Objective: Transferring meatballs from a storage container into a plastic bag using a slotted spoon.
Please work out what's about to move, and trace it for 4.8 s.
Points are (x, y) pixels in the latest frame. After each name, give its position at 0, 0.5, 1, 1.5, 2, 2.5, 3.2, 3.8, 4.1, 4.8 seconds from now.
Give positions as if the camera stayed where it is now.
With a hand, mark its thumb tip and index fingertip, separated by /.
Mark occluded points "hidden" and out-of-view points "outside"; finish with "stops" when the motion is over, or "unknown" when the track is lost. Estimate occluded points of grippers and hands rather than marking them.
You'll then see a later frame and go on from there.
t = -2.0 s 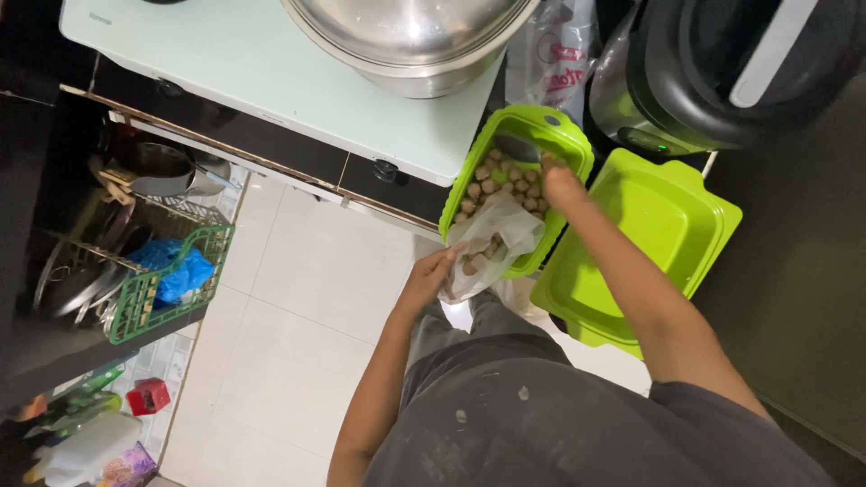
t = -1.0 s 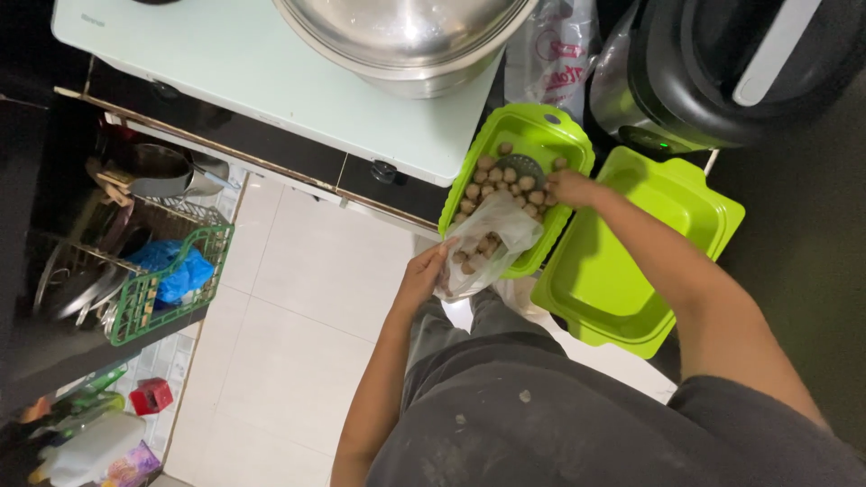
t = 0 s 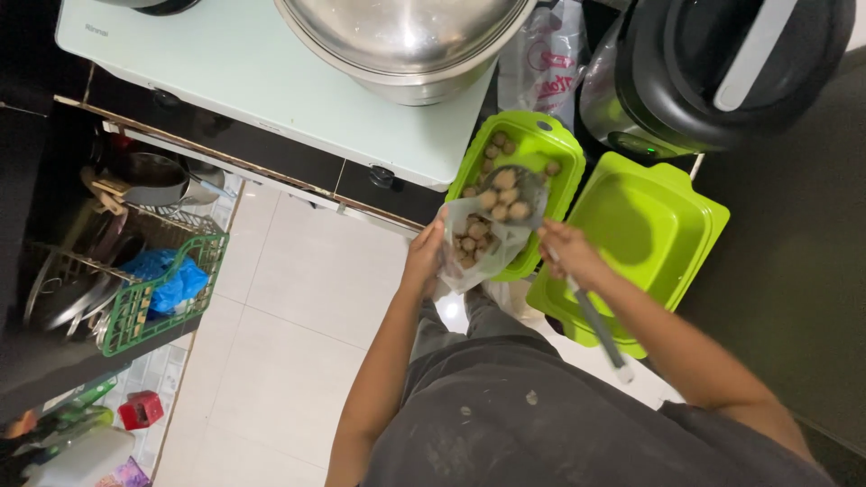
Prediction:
gray slotted spoon: (514, 198) (536, 173) (535, 179) (537, 183) (513, 190) (523, 185) (477, 244) (530, 142) (506, 155) (502, 177)
translucent plastic bag: (476, 246) (476, 245) (480, 246) (467, 257) (428, 277) (462, 272) (475, 243) stops
left hand: (445, 218)/(447, 210) (441, 232)/(446, 224) (445, 230)/(457, 225) (433, 234)/(448, 226) (386, 255)/(408, 247) (433, 242)/(451, 235) (437, 222)/(442, 212) (435, 261)/(443, 258) (433, 258)/(441, 254) (429, 252)/(438, 247)
right hand: (542, 231)/(539, 223) (558, 216)/(564, 196) (564, 209)/(563, 191) (561, 211)/(564, 200) (525, 211)/(522, 218) (538, 212)/(536, 213) (510, 263)/(509, 254) (552, 186)/(557, 155) (527, 178)/(535, 164) (519, 199)/(516, 200)

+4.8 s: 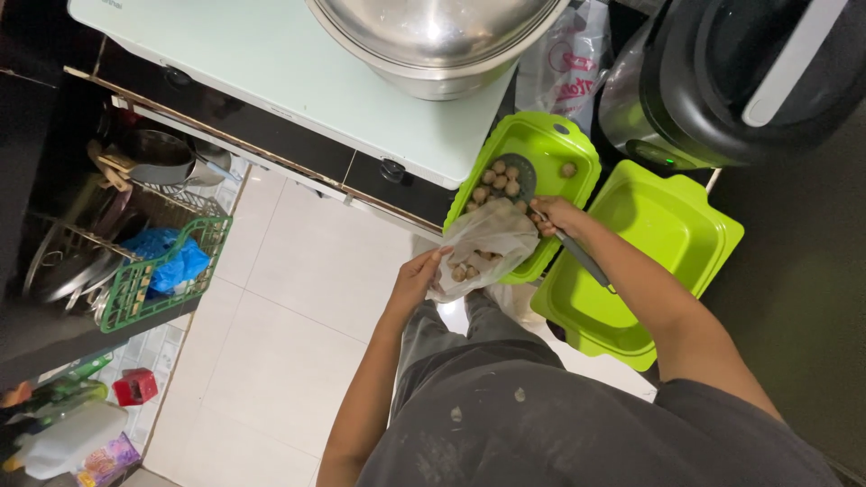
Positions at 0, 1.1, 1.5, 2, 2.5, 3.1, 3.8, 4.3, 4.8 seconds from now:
gray slotted spoon: (514, 179) (526, 177) (529, 194) (511, 194) (541, 154) (550, 181) (543, 196) (517, 203) (520, 207)
translucent plastic bag: (483, 249) (485, 247) (484, 247) (478, 247) (503, 245) (449, 267) (416, 283) (405, 284) (425, 286)
left hand: (438, 251)/(447, 248) (440, 240)/(448, 231) (457, 232)/(453, 211) (457, 232)/(449, 210) (480, 228)/(486, 224) (426, 247)/(444, 235) (375, 267)/(392, 251) (363, 274)/(379, 259) (392, 270)/(410, 256)
right hand: (529, 202)/(526, 203) (544, 203)/(539, 201) (555, 225)/(555, 217) (527, 233)/(540, 215) (575, 190)/(572, 163) (592, 193)/(579, 171) (573, 192)/(571, 184) (539, 214)/(537, 215) (544, 226)/(538, 225)

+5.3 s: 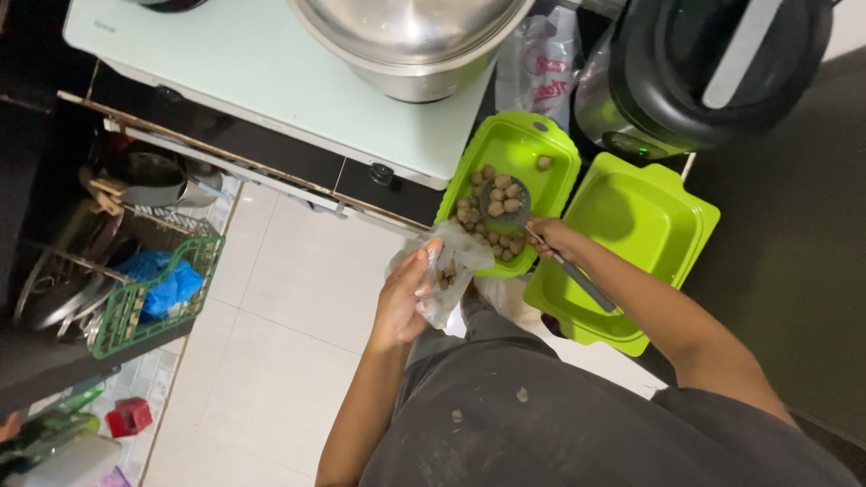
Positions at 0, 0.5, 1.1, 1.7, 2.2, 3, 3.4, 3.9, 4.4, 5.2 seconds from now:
gray slotted spoon: (507, 204) (550, 192) (481, 231) (530, 160) (542, 162) (525, 204) (522, 188) (527, 180) (523, 202) (528, 190)
translucent plastic bag: (448, 271) (501, 252) (477, 232) (484, 232) (487, 233) (437, 260) (450, 261) (449, 264) (446, 270) (496, 239)
left hand: (425, 253)/(438, 243) (472, 223)/(483, 214) (437, 216)/(441, 207) (458, 246)/(464, 243) (451, 231)/(461, 231) (399, 246)/(416, 240) (414, 243)/(431, 239) (416, 246)/(433, 242) (409, 253)/(425, 247) (458, 214)/(469, 208)
right hand: (527, 227)/(522, 230) (566, 230)/(562, 223) (511, 261)/(515, 246) (557, 194)/(556, 176) (583, 177)/(568, 156) (549, 198)/(547, 197) (549, 198)/(546, 194) (562, 199)/(556, 195) (552, 197)/(551, 197) (567, 210)/(557, 200)

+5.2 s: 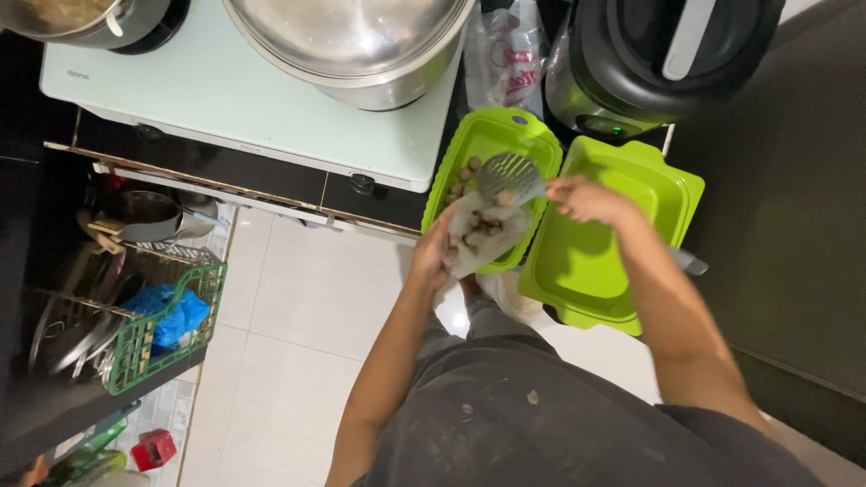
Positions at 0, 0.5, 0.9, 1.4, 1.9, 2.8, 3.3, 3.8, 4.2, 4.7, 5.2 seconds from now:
gray slotted spoon: (510, 180) (510, 160) (492, 144) stops
translucent plastic bag: (484, 233) (475, 227) (478, 225) (477, 223) (502, 220) (540, 185) (498, 228) (478, 218) (484, 222) stops
left hand: (443, 213)/(454, 206) (442, 221)/(440, 215) (455, 250)/(440, 216) (436, 256)/(422, 224) (476, 212)/(467, 220) (510, 155)/(513, 126) (493, 192)/(494, 156) (509, 208)/(517, 198) (502, 213)/(512, 186) (475, 211)/(491, 192) (481, 202)/(480, 194)
right hand: (552, 195)/(543, 187) (539, 177)/(532, 169) (512, 184)/(521, 155) (523, 214)/(527, 211) (556, 198)/(565, 167) (576, 190)/(599, 153) (545, 212)/(546, 191) (507, 232)/(515, 215) (513, 203)/(506, 202) (491, 194)/(488, 184) (478, 226)/(478, 212)

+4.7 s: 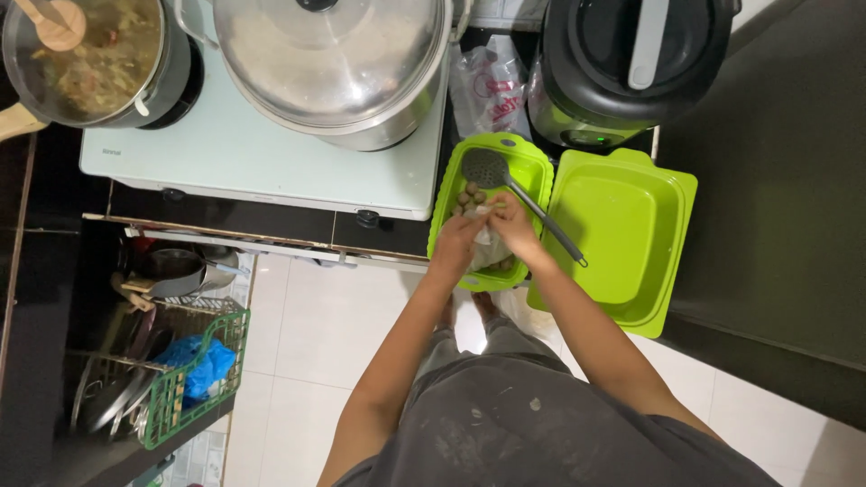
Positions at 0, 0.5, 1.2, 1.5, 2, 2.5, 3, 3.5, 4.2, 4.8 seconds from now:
left hand: (473, 230)/(485, 210) (477, 221)/(476, 214) (441, 228)/(442, 240) (444, 233)/(444, 229) (488, 257)/(481, 215) (480, 240)/(484, 226) (465, 253)/(460, 252) (488, 236)/(489, 236) (487, 227)/(492, 218) (497, 231)/(491, 225)
right hand: (486, 212)/(482, 203) (476, 243)/(475, 231) (519, 240)/(523, 248) (525, 243)/(520, 234) (492, 253)/(486, 209) (493, 231)/(494, 220) (509, 250)/(511, 246) (509, 237)/(504, 239) (506, 224)/(502, 220) (496, 232)/(496, 227)

